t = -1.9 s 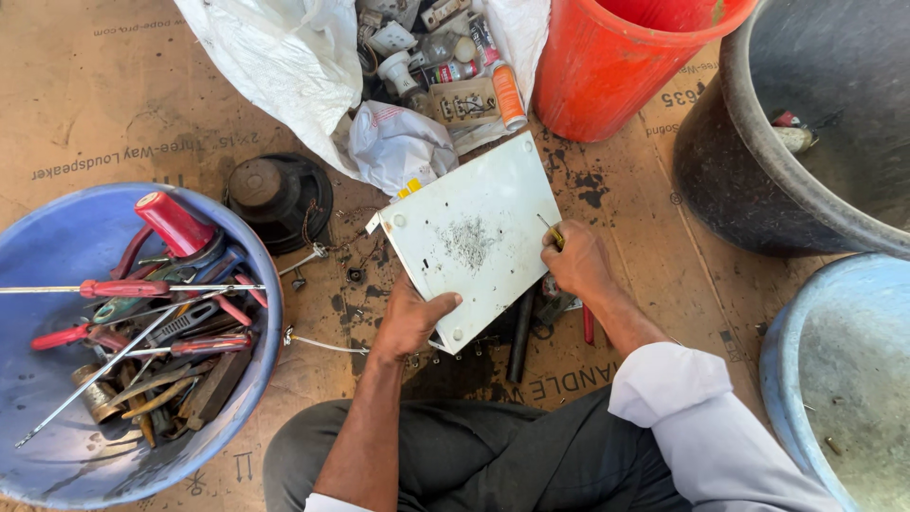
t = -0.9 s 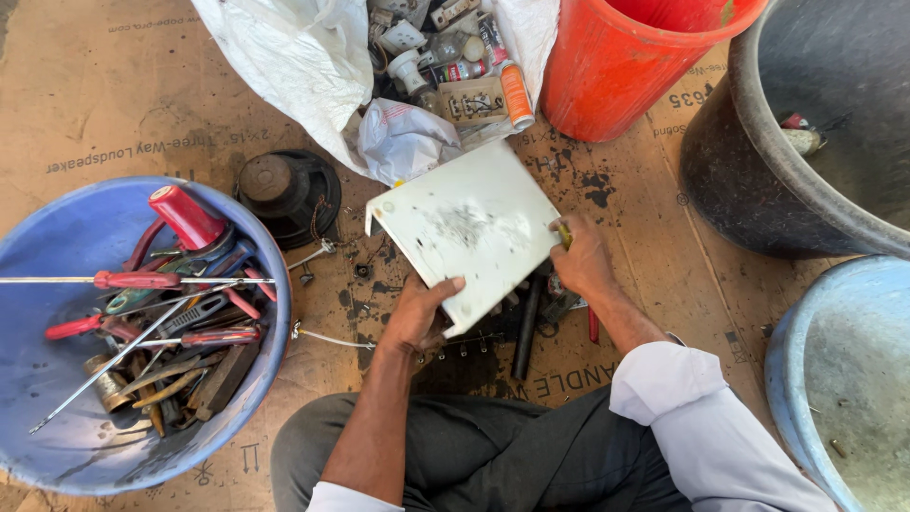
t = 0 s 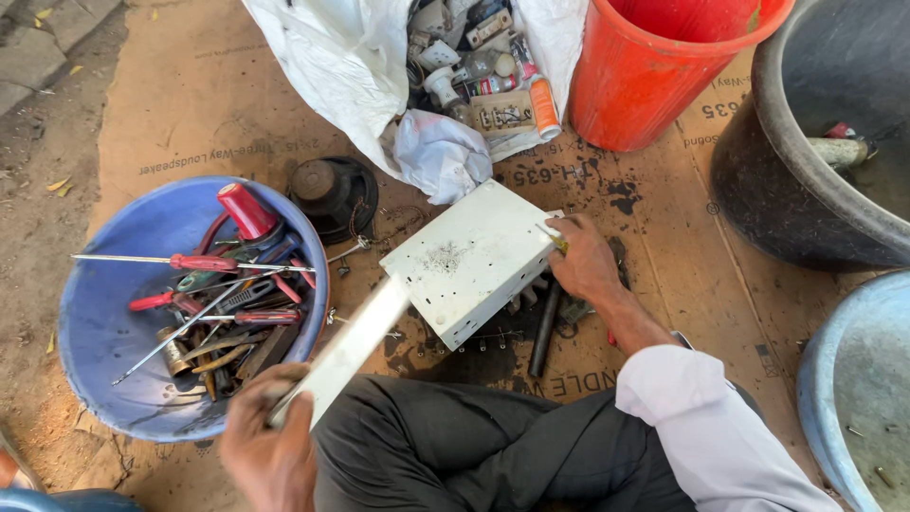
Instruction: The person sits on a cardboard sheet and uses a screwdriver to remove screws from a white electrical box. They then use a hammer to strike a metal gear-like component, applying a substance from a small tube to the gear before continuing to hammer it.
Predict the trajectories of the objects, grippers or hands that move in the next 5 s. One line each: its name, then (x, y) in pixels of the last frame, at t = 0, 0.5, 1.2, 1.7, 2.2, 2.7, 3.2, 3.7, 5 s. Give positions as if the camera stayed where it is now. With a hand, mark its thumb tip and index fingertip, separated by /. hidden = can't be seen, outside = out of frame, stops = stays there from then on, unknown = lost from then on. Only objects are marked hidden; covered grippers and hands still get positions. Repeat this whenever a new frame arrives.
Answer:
white U-shaped metal box casing: (469, 260) (458, 272) (475, 247) (284, 324) (172, 72) (216, 94) stops
long white panel: (346, 351) (577, 194) (858, 155) stops
small yellow screwdriver: (556, 240) (667, 277) (655, 235) (631, 239) (595, 229) (561, 231) (549, 257) (653, 284) (653, 284)
thin metal strip with terminals: (491, 346) (491, 346) (491, 346) (491, 346) (491, 346) (491, 346) (484, 329) (480, 291) (465, 247)
left hand: (309, 393)/(286, 384) (387, 293)/(371, 285) (454, 312)/(441, 297) (253, 420)/(262, 404) (208, 118)/(189, 80) (413, 268)/(398, 258) (452, 323)/(451, 316) (464, 300)/(464, 296) (436, 272)/(437, 268)
right hand: (550, 253)/(548, 220) (676, 223)/(681, 226) (619, 229)/(618, 223) (597, 240)/(593, 235) (570, 232)/(568, 229) (549, 243)/(548, 232) (550, 275)/(550, 267) (544, 293)/(560, 284) (815, 480)/(836, 468)

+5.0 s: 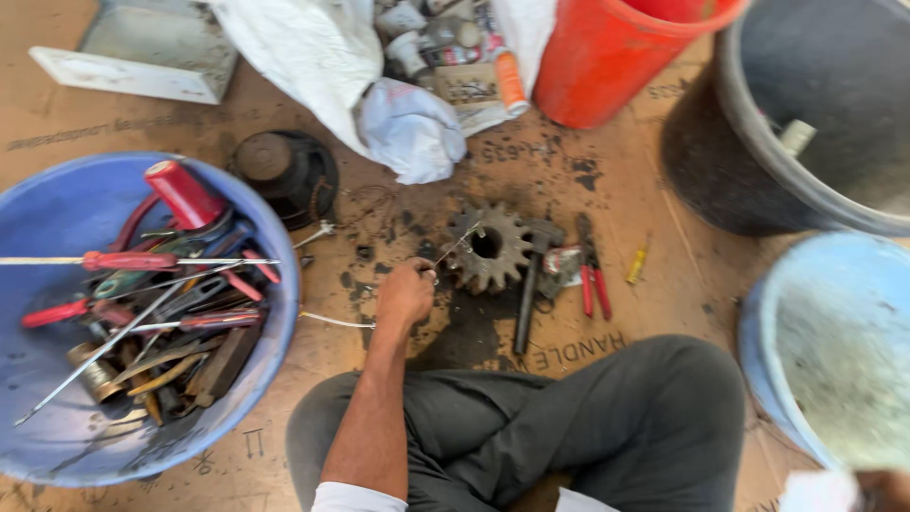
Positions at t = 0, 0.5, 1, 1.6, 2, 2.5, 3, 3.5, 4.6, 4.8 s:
hammer with dark handle: (530, 277) (530, 277) (530, 277) (536, 292) (557, 275) (526, 255) (511, 268) (529, 272) stops
thin metal strip with terminals: (455, 245) (445, 249) (447, 240) (455, 261) (453, 260) (452, 261) (454, 262) (411, 235) (320, 184) (416, 226)
dark connector with red wires: (560, 266) (565, 275) (587, 271) (577, 260) stops
left hand: (431, 272)/(430, 268) (431, 275)/(427, 274) (430, 269)/(425, 264) (444, 293)/(441, 294) (437, 295)/(431, 290) (432, 299)/(430, 291) (431, 302)/(431, 289) (406, 264)/(408, 270) (335, 217)/(339, 212) (395, 256)/(396, 258)
right hand: (799, 453)/(814, 441) (559, 303)/(570, 294) (596, 266)/(599, 252) (523, 326)/(544, 314) (559, 267)/(549, 286) (517, 282)/(536, 286) (501, 276)/(510, 293) (518, 277)/(516, 294) (516, 273)/(513, 297) (523, 271)/(519, 294)

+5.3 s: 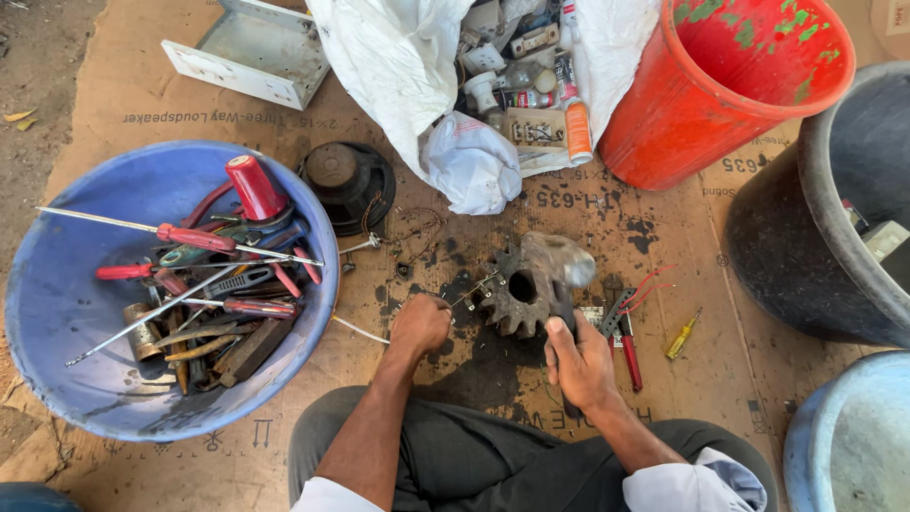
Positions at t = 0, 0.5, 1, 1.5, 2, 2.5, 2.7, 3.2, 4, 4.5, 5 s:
hammer with dark handle: (562, 303) (580, 292) (596, 294) (547, 305) (547, 314) (558, 323) (546, 324) (548, 308) stops
thin metal strip with terminals: (476, 287) (474, 289) (475, 289) (475, 292) (471, 290) (473, 288) (474, 289) (421, 226) (117, 243) (129, 237) (356, 199)
red cylinder with black base: (257, 189) (257, 189) (257, 189) (257, 189) (257, 189) (257, 189) (257, 189) (257, 189) (258, 179) (301, 168) (391, 257)
left hand: (443, 316)/(452, 311) (440, 312)/(450, 306) (436, 313)/(447, 311) (435, 313)/(444, 308) (434, 314)/(441, 306) (433, 314)/(438, 309) (432, 314)/(442, 305) (400, 264)/(397, 257) (190, 268)/(185, 250) (206, 267)/(200, 253) (363, 248)/(362, 252)
right hand: (553, 319)/(549, 334) (569, 312)/(557, 318) (575, 323)/(560, 326) (537, 320)/(546, 326) (545, 317)/(542, 343) (533, 335)/(541, 347) (532, 341)/(566, 337) (493, 287)/(503, 278) (254, 161)/(273, 158) (305, 156)/(338, 143) (413, 219)/(389, 226)

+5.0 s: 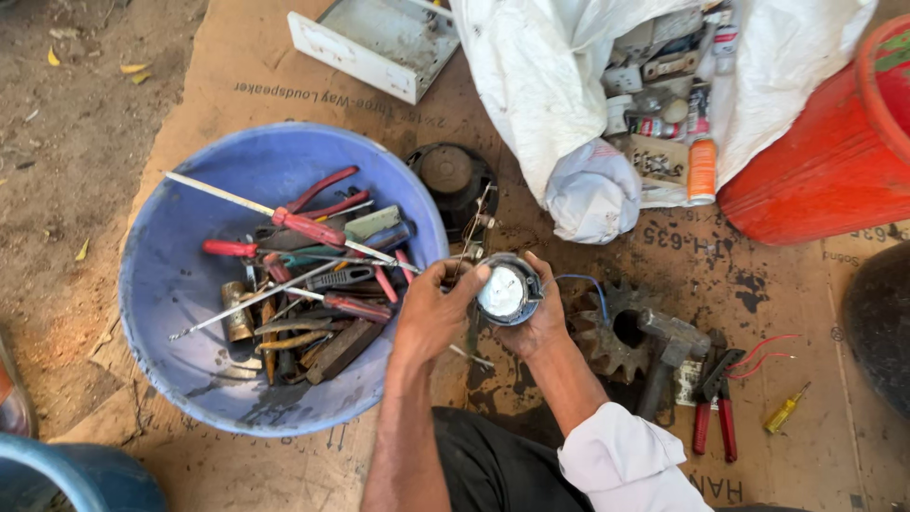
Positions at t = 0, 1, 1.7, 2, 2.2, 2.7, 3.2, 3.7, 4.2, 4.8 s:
thin metal strip with terminals: (478, 220) (494, 241) (528, 275) (521, 240) (525, 235) (524, 239) (518, 237) (581, 294) (452, 239) (358, 227)
red cylinder with black base: (506, 289) (498, 285) (459, 288) (494, 305) (500, 303) (508, 302) (512, 321) (559, 349) (542, 345) (466, 313)
left hand: (481, 276)/(472, 277) (485, 295)/(471, 265) (486, 310)/(481, 304) (487, 280)/(482, 271) (493, 276)/(490, 261) (502, 274)/(496, 263) (507, 286)/(505, 275) (549, 334)/(561, 329) (471, 285)/(473, 283) (412, 274)/(420, 272)
right hand: (530, 249)/(502, 252) (508, 243)/(494, 264) (554, 336)/(557, 317) (522, 355)/(522, 344) (518, 324)/(516, 316) (526, 309)/(529, 298) (545, 326)/(545, 316) outside (549, 391)/(577, 333) (451, 341)/(494, 304)

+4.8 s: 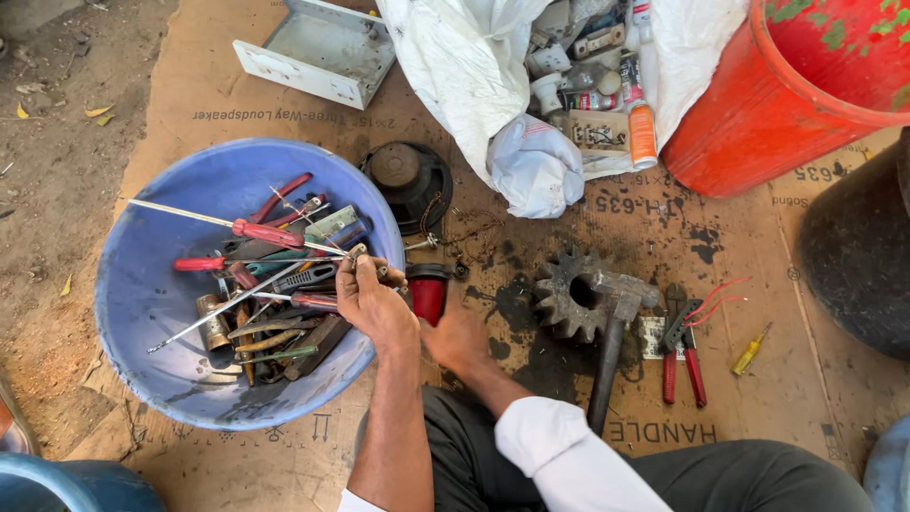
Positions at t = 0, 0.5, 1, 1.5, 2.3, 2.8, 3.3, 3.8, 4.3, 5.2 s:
hammer with dark handle: (614, 333) (614, 333) (614, 333) (614, 333) (614, 333) (614, 333) (614, 333) (614, 333) (614, 339) (620, 301)
thin metal strip with terminals: (303, 218) (317, 209) (336, 207) (467, 218) (380, 208) (292, 221) (298, 220) (481, 250) (538, 251) (540, 277)
red cylinder with black base: (428, 293) (455, 270) (474, 232) (509, 251) (496, 236) (417, 256) (433, 289) (330, 243) (308, 206) (308, 206)
left hand: (361, 256)/(368, 254) (369, 252)/(370, 244) (381, 245)/(386, 240) (484, 275)/(470, 264) (408, 255)/(405, 250) (352, 250)/(356, 251) (357, 251)/(359, 253) (456, 290)/(449, 277) (508, 286)/(507, 288) (506, 302)/(502, 306)
right hand: (417, 320)/(456, 282) (440, 305)/(465, 287) (459, 246)/(487, 226) (515, 248)/(496, 252) (490, 243)/(489, 245) (408, 264)/(430, 260) (425, 318)/(438, 274) (429, 215)/(415, 204) (608, 331)/(636, 315) (606, 324)/(627, 317)

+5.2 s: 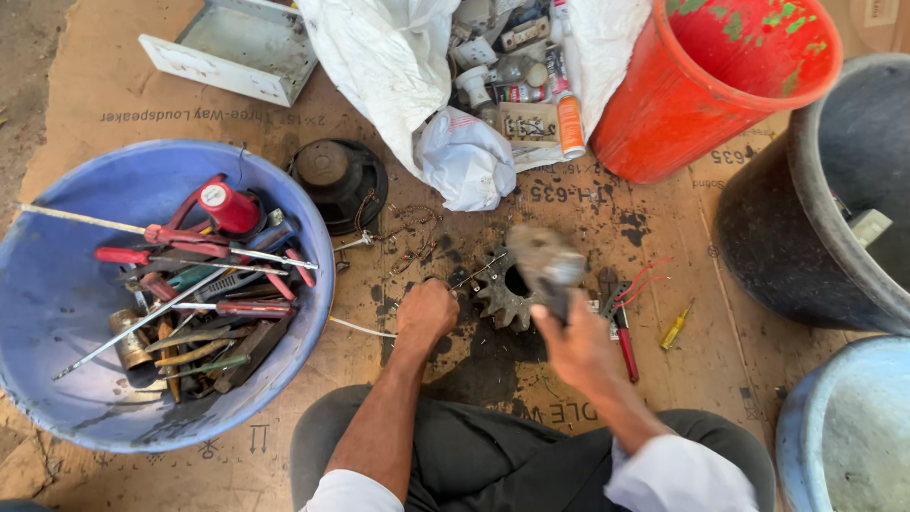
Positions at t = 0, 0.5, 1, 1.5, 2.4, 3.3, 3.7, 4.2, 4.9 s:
hammer with dark handle: (552, 289) (553, 298) (575, 293) (540, 302) (537, 283) (521, 302) (558, 322) (541, 342) (533, 349)
thin metal strip with terminals: (481, 270) (480, 271) (485, 270) (469, 242) (449, 239) (444, 221) (524, 260) (494, 259) (498, 273)
left hand: (448, 297)/(445, 301) (445, 302)/(442, 306) (451, 296)/(447, 299) (488, 274)/(470, 266) (466, 269)/(464, 263) (456, 260)/(454, 257) (488, 289)/(490, 276) (505, 306)/(510, 312) (485, 323)/(488, 301)
right hand: (539, 313)/(560, 304) (530, 314)/(541, 306) (555, 313)/(550, 314) (531, 310)/(529, 327) (530, 298)/(550, 302) (517, 317)/(535, 324) (550, 329)/(543, 344) (550, 330)/(568, 309) (731, 397)/(731, 385)

